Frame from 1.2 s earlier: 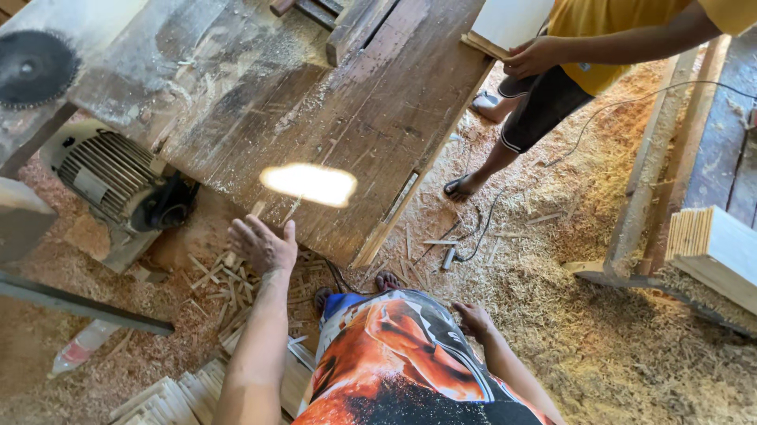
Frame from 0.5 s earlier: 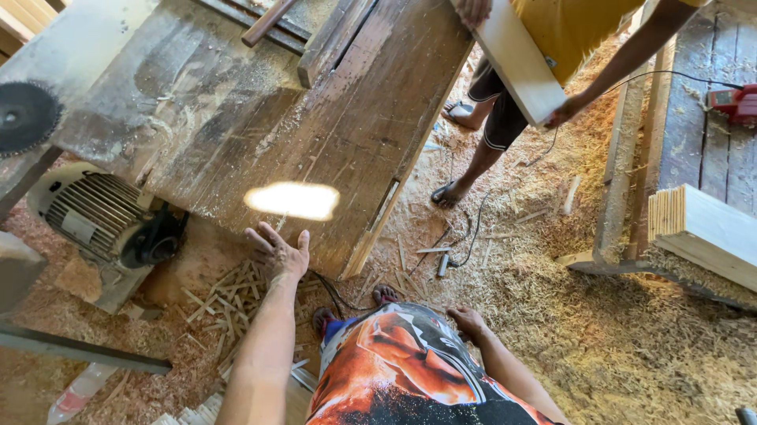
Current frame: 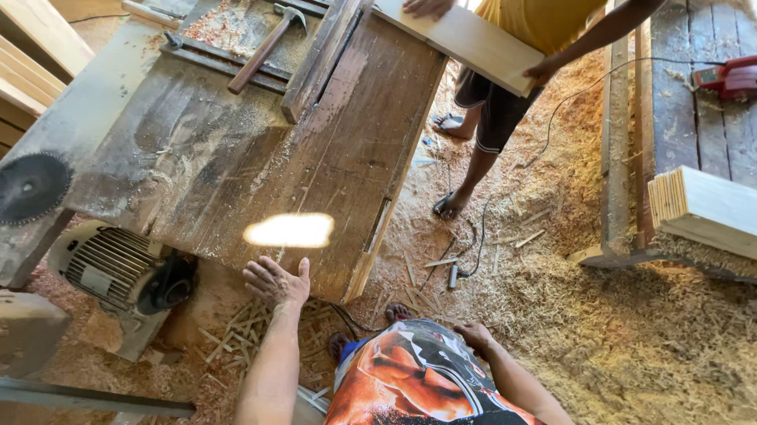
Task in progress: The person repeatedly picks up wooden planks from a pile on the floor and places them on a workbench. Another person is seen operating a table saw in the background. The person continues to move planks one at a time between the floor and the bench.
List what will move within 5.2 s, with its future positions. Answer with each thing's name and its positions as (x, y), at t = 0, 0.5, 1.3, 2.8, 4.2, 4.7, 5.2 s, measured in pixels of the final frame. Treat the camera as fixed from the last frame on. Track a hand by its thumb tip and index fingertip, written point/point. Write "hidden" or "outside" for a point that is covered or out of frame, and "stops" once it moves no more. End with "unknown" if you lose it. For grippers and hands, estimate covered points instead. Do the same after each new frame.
small stack of pale wooden planks: (459, 35) (459, 35) (459, 35) (459, 35) (459, 35) (328, 207) (343, 235)
left hand: (306, 257)/(256, 253) (311, 261)/(255, 253) (313, 259)/(257, 250) (314, 257)/(258, 251) (307, 256)/(256, 250) (285, 256)/(233, 270) (309, 333)/(295, 342)
right hand: (447, 322)/(450, 331) (442, 322)/(443, 329) (444, 316)/(448, 324) (444, 312)/(448, 321) (441, 306)/(448, 315) (416, 218)/(411, 226) (387, 202)/(385, 210)

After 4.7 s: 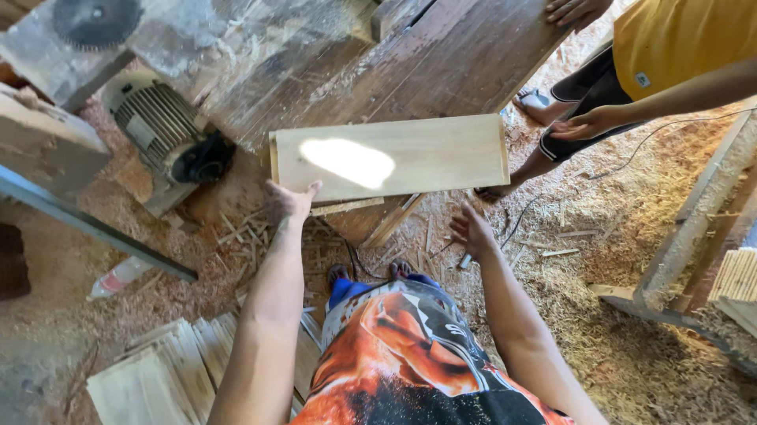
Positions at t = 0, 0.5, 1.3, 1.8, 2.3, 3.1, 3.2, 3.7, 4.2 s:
small stack of pale wooden planks: (388, 157) (398, 186) (312, 296) (262, 375) (239, 340) (278, 329) stops
left hand: (320, 184)/(266, 177) (316, 265)/(301, 267) (277, 366)/(282, 349) outside (234, 372)/(249, 378) (307, 393)/(312, 395) (317, 389)/(322, 392) (301, 366)/(305, 372) (321, 244)/(298, 232)
right hand: (464, 198)/(454, 203) (442, 169)/(436, 177) (367, 249)/(363, 256) (306, 324)/(306, 320) (429, 298)/(436, 300) (416, 296)/(422, 290) (410, 301)/(417, 297) (416, 302)/(420, 302) (452, 278)/(456, 282)

